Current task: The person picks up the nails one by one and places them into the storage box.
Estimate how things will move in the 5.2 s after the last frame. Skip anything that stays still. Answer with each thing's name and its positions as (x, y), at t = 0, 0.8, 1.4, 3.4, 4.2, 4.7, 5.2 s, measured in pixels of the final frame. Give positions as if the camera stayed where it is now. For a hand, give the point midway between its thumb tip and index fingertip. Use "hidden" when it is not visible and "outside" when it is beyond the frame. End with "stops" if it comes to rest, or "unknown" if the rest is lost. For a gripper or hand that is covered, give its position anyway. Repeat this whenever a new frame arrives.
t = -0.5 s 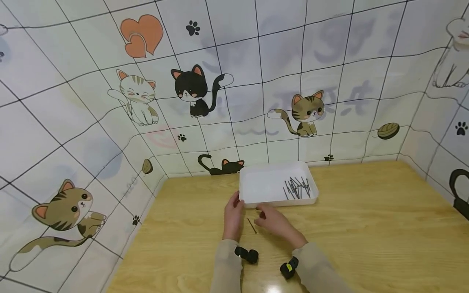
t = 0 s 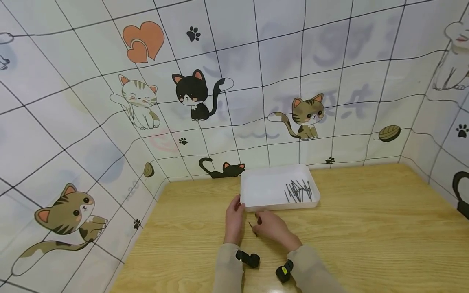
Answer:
thin dark metal nail: (252, 228) (255, 226) (256, 228) (255, 204) (280, 178) (280, 184) (280, 188)
right hand: (259, 227) (262, 227) (265, 232) (268, 209) (280, 176) (282, 181) (283, 185)

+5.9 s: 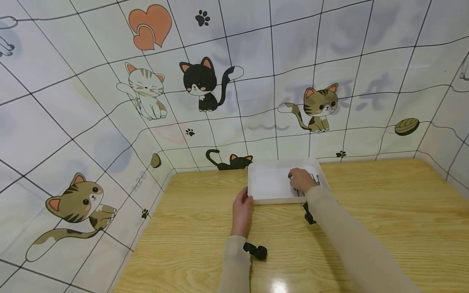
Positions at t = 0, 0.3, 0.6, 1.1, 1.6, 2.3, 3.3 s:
right hand: (293, 179) (294, 178) (291, 178) (286, 178) (279, 195) (263, 236) unknown

